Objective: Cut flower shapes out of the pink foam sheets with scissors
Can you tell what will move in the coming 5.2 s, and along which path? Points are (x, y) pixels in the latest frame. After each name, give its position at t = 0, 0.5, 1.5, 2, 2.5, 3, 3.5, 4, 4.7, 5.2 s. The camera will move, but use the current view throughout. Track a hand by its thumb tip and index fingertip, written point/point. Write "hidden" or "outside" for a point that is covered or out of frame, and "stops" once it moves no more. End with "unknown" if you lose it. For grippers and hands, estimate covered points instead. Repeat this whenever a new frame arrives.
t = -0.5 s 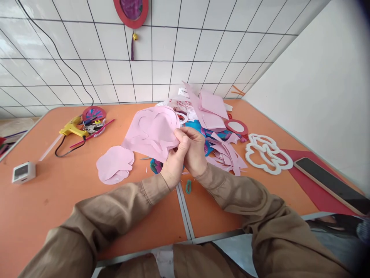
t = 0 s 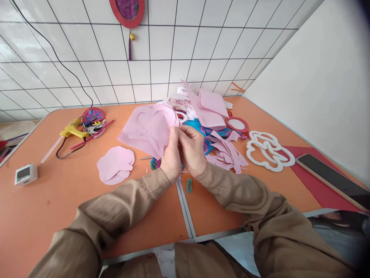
pink foam sheet with flower outline: (150, 130) (150, 127) (155, 123) (164, 128) (161, 164) (161, 167) (160, 167) (159, 170) (153, 166) (142, 154)
right hand: (171, 127)/(176, 137) (173, 126)/(175, 136) (177, 124)/(179, 132) (184, 115)/(190, 121) (172, 141)/(180, 144) (168, 148)/(180, 150) (167, 148)/(175, 151) (165, 146)/(172, 151) (172, 144)/(177, 149) unknown

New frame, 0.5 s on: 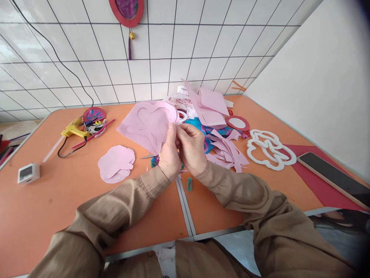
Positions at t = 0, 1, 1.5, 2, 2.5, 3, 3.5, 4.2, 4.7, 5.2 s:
pink foam sheet with flower outline: (150, 126) (155, 122) (164, 127) (161, 162) (161, 166) (160, 165) (159, 169) (153, 164) (141, 153) (140, 156)
right hand: (172, 124)/(175, 134) (177, 122)/(179, 131) (184, 114)/(190, 120) (172, 140)/(180, 142) (168, 146)/(179, 149) (166, 146)/(175, 150) (164, 144)/(172, 150) (172, 143)/(177, 148) unknown

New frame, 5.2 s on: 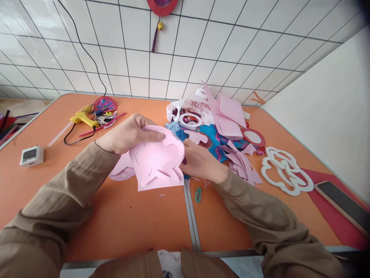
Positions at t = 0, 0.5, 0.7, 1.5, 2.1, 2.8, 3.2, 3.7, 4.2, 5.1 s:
pink foam sheet with flower outline: (157, 158) (159, 159) (158, 159) (165, 172) (165, 175) (166, 171) (163, 168) (156, 159) (157, 161) (157, 163)
black-handled scissors: hidden (205, 145) (209, 150) (189, 144) (183, 147) (186, 146) (207, 139) (229, 158) (209, 153) (207, 156)
left hand: (168, 140)/(163, 143) (169, 142)/(162, 148) (168, 142)/(161, 147) (177, 156)/(168, 161) (180, 161)/(169, 166) (179, 156)/(173, 158) (174, 150)/(163, 156) (165, 141)/(157, 146) (167, 142)/(156, 147) (166, 144)/(158, 149)

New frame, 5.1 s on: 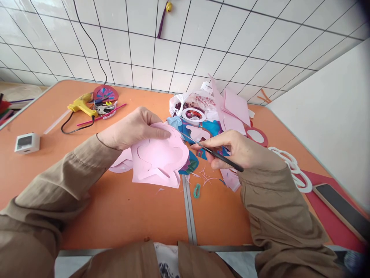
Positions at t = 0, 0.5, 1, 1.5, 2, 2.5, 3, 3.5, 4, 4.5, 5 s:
black-handled scissors: (210, 151) (221, 151) (219, 152) (218, 153) (216, 152) (202, 151) stops
left hand: (168, 137)/(159, 142) (165, 132)/(158, 137) (166, 136)/(156, 139) (166, 136)/(153, 137) (166, 134)/(154, 137) (169, 135)/(162, 139) (168, 136)/(163, 139) (168, 134)/(162, 138) (168, 134)/(163, 139) (168, 135)/(161, 140) (170, 135)/(160, 138)
right hand: (203, 168)/(191, 154) (218, 167)/(203, 153) unknown

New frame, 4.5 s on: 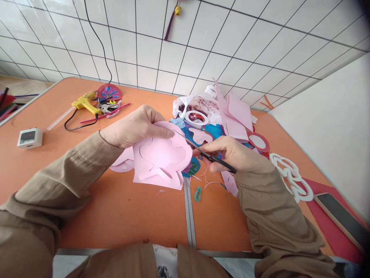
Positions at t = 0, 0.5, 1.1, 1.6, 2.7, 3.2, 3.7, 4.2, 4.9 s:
right hand: (207, 172)/(189, 158) (205, 171)/(191, 159) (205, 173)/(188, 156) (203, 172)/(187, 155) (203, 173)/(202, 167) (211, 168)/(187, 156) (206, 170)/(188, 156) (205, 176)/(198, 166) (208, 176)/(192, 158)

